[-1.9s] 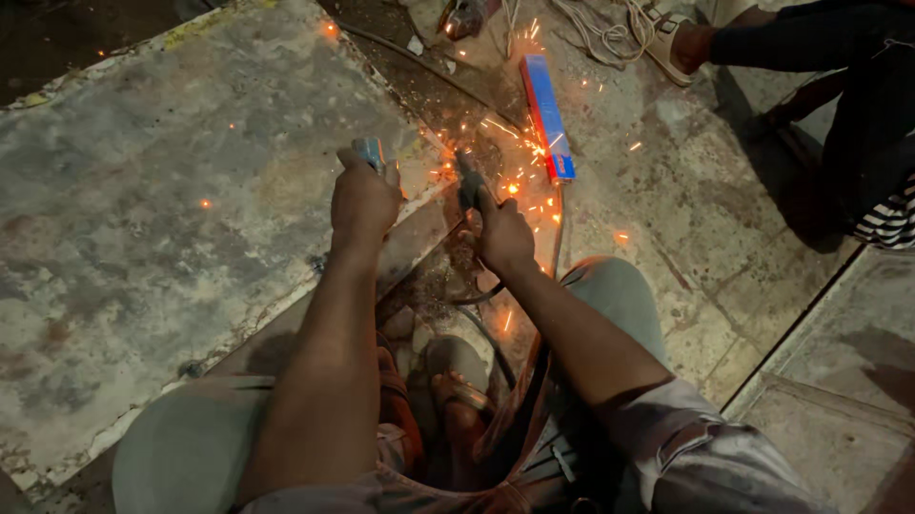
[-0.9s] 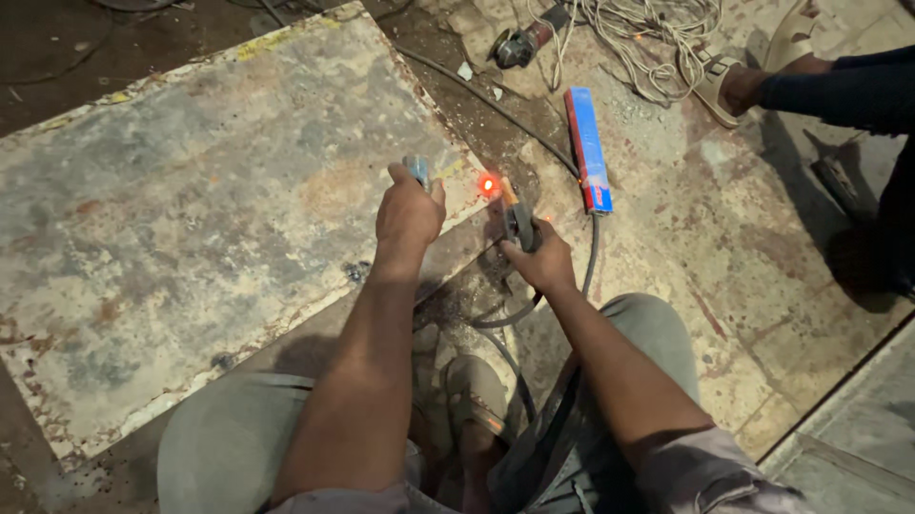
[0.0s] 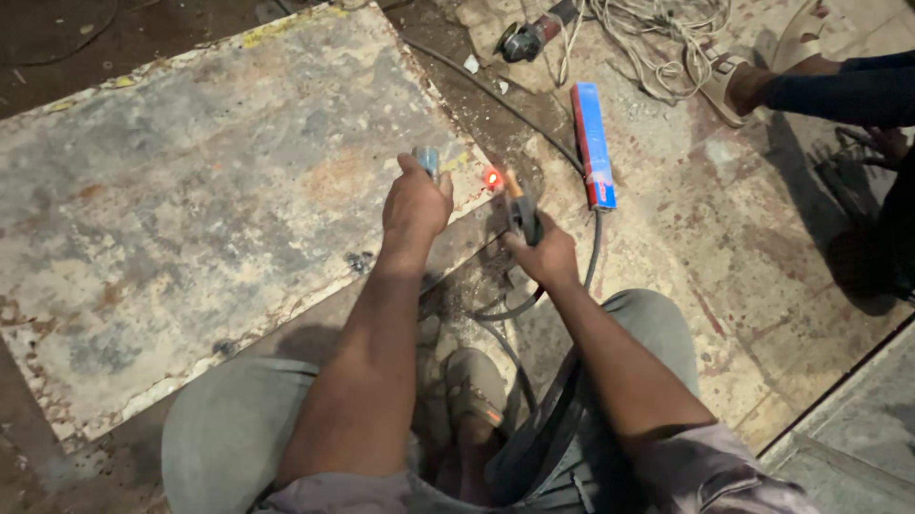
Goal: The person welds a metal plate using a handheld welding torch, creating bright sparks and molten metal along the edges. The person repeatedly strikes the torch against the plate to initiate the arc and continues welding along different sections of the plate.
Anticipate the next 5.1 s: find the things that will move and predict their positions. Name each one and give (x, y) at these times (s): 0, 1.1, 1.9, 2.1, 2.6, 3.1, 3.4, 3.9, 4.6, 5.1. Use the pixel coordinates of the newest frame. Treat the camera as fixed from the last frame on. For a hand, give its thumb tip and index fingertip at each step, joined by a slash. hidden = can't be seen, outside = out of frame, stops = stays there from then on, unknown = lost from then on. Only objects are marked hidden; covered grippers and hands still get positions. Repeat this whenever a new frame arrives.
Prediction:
left hand: (447, 175)/(406, 164) (453, 172)/(433, 162) (452, 172)/(414, 162) (452, 173)/(415, 165) (448, 175)/(407, 164) (451, 175)/(407, 162) (446, 173)/(400, 158) (452, 171)/(411, 162) stops
right hand: (508, 240)/(536, 210) (510, 239)/(528, 205) (508, 236)/(530, 208) (509, 239)/(528, 214) (508, 240)/(534, 203) (504, 249)/(532, 205) (507, 236)/(540, 205) (504, 238)/(538, 210) (523, 226)/(533, 208) (511, 236)/(517, 214)

